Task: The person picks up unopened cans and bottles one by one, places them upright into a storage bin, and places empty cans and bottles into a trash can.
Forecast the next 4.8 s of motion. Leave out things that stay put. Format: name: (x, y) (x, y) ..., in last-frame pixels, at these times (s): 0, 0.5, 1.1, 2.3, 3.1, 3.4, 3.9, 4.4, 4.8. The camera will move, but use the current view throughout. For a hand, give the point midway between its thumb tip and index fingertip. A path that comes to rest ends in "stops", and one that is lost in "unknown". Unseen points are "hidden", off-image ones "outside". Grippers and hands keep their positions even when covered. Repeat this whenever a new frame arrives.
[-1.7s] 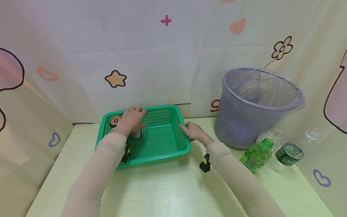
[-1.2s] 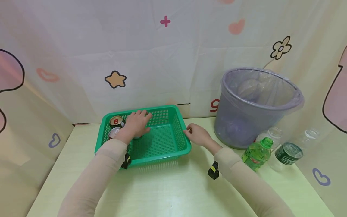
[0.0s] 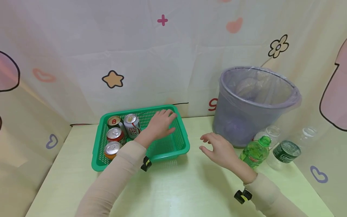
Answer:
left hand: (177, 121) (192, 113) (203, 104) (219, 89) (224, 88) (226, 89) stops
right hand: (200, 142) (215, 141) (241, 140) (270, 143) (266, 152) (264, 153) (259, 154) (257, 154) (254, 153)

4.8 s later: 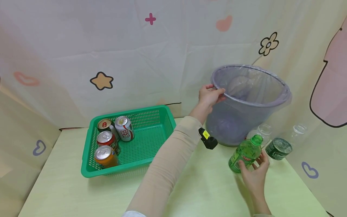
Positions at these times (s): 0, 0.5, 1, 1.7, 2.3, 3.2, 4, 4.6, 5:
green plastic tea bottle: (246, 154) (246, 154) (246, 153) (246, 153) (249, 155) (251, 152) (261, 142) (266, 133) (263, 125)
right hand: (247, 152) (245, 151) (243, 151) (243, 151) (245, 153) (248, 150) (257, 143) (261, 133) (258, 125)

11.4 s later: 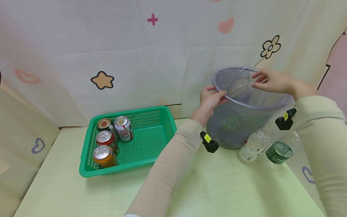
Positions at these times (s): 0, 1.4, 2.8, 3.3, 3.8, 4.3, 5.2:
right hand: (247, 83) (266, 89) (279, 120) (271, 132) (263, 136) (262, 137) (255, 139)

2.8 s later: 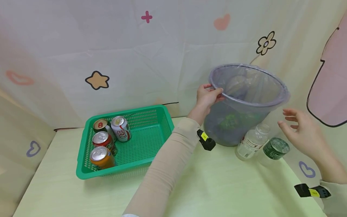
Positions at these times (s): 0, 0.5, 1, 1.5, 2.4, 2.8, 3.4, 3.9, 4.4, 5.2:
clear wide-mouth bottle with white and red label: (253, 142) (253, 142) (253, 142) (253, 142) (253, 142) (253, 142) (253, 141) (252, 141) (254, 145) (260, 148)
right hand: (275, 116) (268, 128) (261, 133) (259, 134) (253, 136) (249, 137) (246, 140) (246, 140) (248, 142) (253, 147)

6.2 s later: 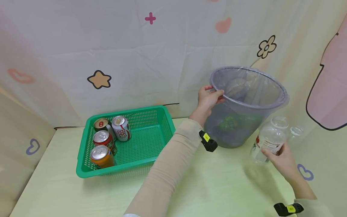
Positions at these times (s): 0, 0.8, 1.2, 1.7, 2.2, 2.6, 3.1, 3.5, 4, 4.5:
clear wide-mouth bottle with white and red label: (269, 140) (273, 133) (276, 126) (281, 122) (287, 115) (289, 107) (288, 97) (292, 90) (292, 80) (287, 68)
right hand: (260, 140) (263, 132) (266, 126) (271, 122) (277, 115) (277, 109) (277, 99) (280, 93) (280, 85) (278, 74)

